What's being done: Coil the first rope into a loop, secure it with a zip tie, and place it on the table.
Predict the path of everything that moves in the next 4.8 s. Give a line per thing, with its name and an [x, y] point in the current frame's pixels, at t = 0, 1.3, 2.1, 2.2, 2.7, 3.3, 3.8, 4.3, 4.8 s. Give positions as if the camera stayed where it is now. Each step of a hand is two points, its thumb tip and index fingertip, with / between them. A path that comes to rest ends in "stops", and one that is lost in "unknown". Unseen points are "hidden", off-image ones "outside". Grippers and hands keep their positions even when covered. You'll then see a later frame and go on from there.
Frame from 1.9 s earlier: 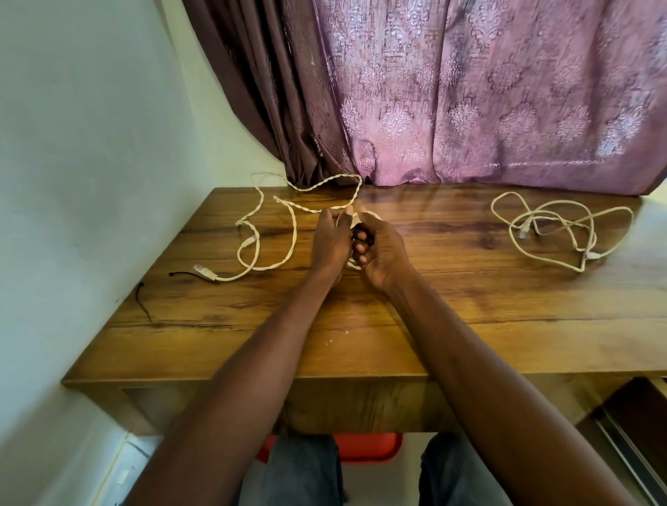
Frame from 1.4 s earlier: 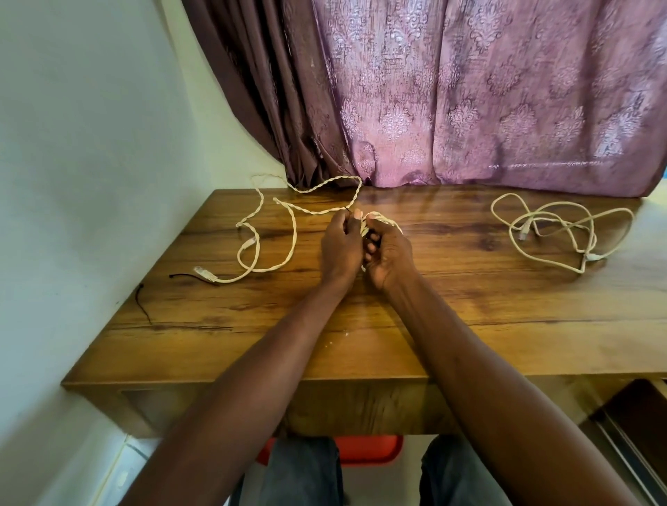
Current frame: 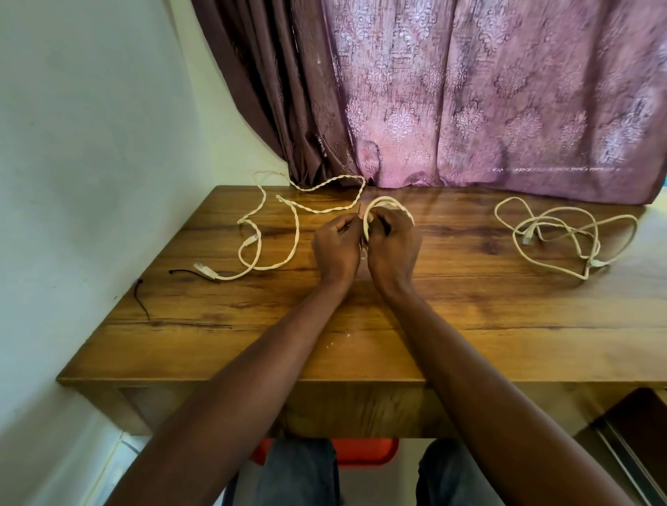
coiled cream cable: [377, 219] [369, 235] [366, 234] [365, 234] [365, 234] [365, 232] [368, 232] [365, 231] [366, 238]
left hand: [359, 216]/[364, 218] [369, 221]/[366, 217] [368, 218]/[366, 216] [367, 219]/[364, 216] [366, 215]/[365, 216] [366, 218]/[365, 215] [369, 217]/[366, 215] [366, 213]/[363, 215] [373, 219]/[369, 218]
right hand: [376, 223]/[366, 222] [379, 219]/[390, 207] [374, 215]/[379, 206] [372, 216]/[376, 205] [374, 216]/[375, 204] [377, 216]/[373, 205] [376, 214]/[386, 209] [376, 216]/[368, 202] [374, 215]/[378, 206]

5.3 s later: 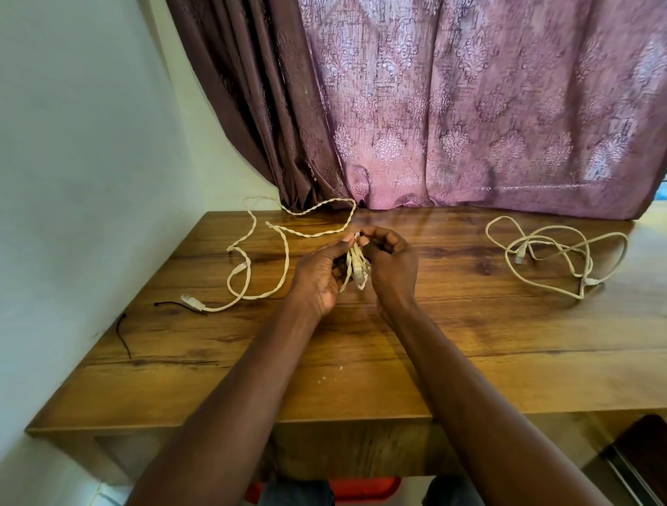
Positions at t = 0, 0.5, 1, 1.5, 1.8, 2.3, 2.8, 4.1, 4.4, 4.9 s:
right hand: [362, 243]/[362, 231] [360, 240]/[354, 229] [361, 242]/[354, 243] [363, 243]/[362, 228] [364, 245]/[375, 236] [364, 244]/[370, 231] [368, 237]/[367, 228] [359, 239]/[354, 230] stops

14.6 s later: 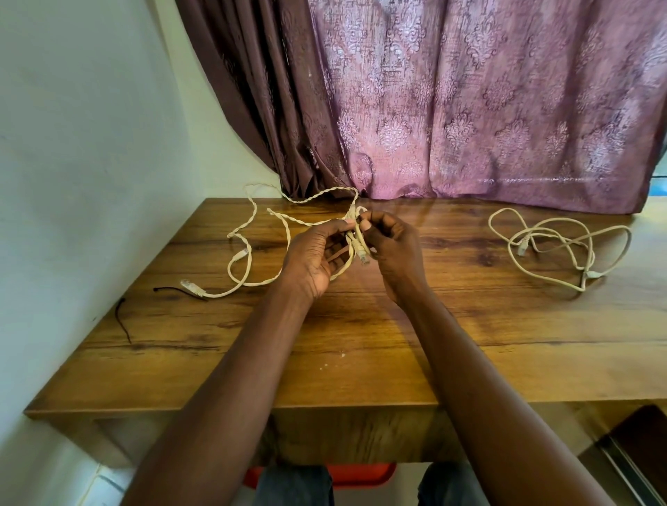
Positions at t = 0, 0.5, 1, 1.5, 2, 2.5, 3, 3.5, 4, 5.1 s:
coiled cream cable: [355, 240] [353, 242] [355, 235] [355, 226] [352, 226] [352, 229] [356, 243] [354, 237] [351, 234] [365, 237]
black zip tie: [360, 218] [357, 220] [360, 226] [350, 239] [354, 237] [344, 230] [352, 237] [365, 231] [364, 236] [344, 225]
left hand: [355, 226]/[352, 225] [356, 227]/[355, 225] [358, 226]/[359, 220] [357, 239]/[357, 225] [362, 234]/[357, 230] [354, 229]/[352, 223] [361, 242]/[355, 233] [367, 230]/[366, 218] [361, 231]/[362, 225] [342, 226]/[348, 219]
right hand: [364, 226]/[356, 218] [358, 229]/[359, 221] [367, 229]/[362, 231] [370, 234]/[361, 239] [370, 234]/[370, 240] [359, 231]/[363, 214] [366, 236]/[366, 240] [378, 229]/[374, 237] [376, 237]/[367, 240] [362, 246]/[354, 235]

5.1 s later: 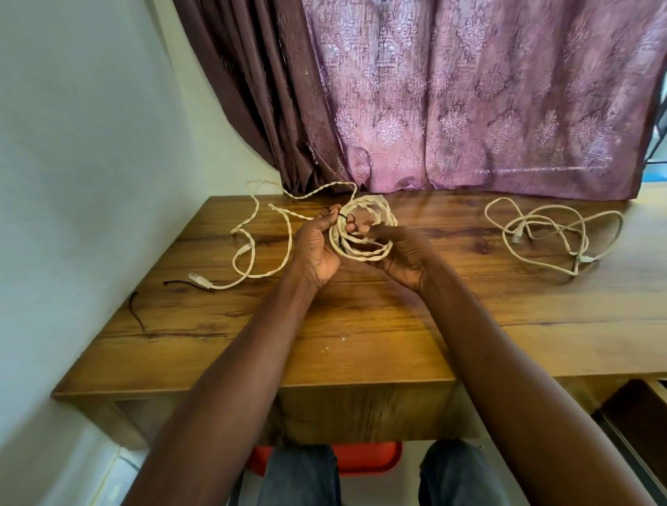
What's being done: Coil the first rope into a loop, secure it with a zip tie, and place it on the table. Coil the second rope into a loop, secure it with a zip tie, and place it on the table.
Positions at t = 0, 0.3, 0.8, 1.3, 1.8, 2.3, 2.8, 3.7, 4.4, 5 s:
coiled cream cable: [363, 227] [358, 233] [399, 250] [520, 276] [515, 275] [511, 255] stops
black zip tie: [342, 216] [338, 223] [377, 255] hidden hidden hidden [478, 271] stops
twisted cream cable: [279, 220] [279, 220] [279, 220] [279, 220] [279, 220] [279, 220] [279, 220] [317, 215] [360, 234] [325, 212]
left hand: [341, 218]/[346, 211] [341, 223]/[349, 219] [392, 248]/[379, 234] [499, 265]/[490, 242] [497, 259]/[496, 248] [481, 233]/[472, 228] [317, 239]/[317, 222] [242, 242]/[246, 243] [361, 181]/[369, 185] [272, 125]/[291, 115]
right hand: [360, 236]/[352, 226] [358, 242]/[349, 232] [411, 241]/[417, 234] [532, 269]/[527, 259] [517, 259]/[518, 249] [544, 197]/[533, 216] [369, 230]/[354, 218] [351, 251]/[349, 247] [361, 186]/[354, 197] [316, 218]/[319, 215]

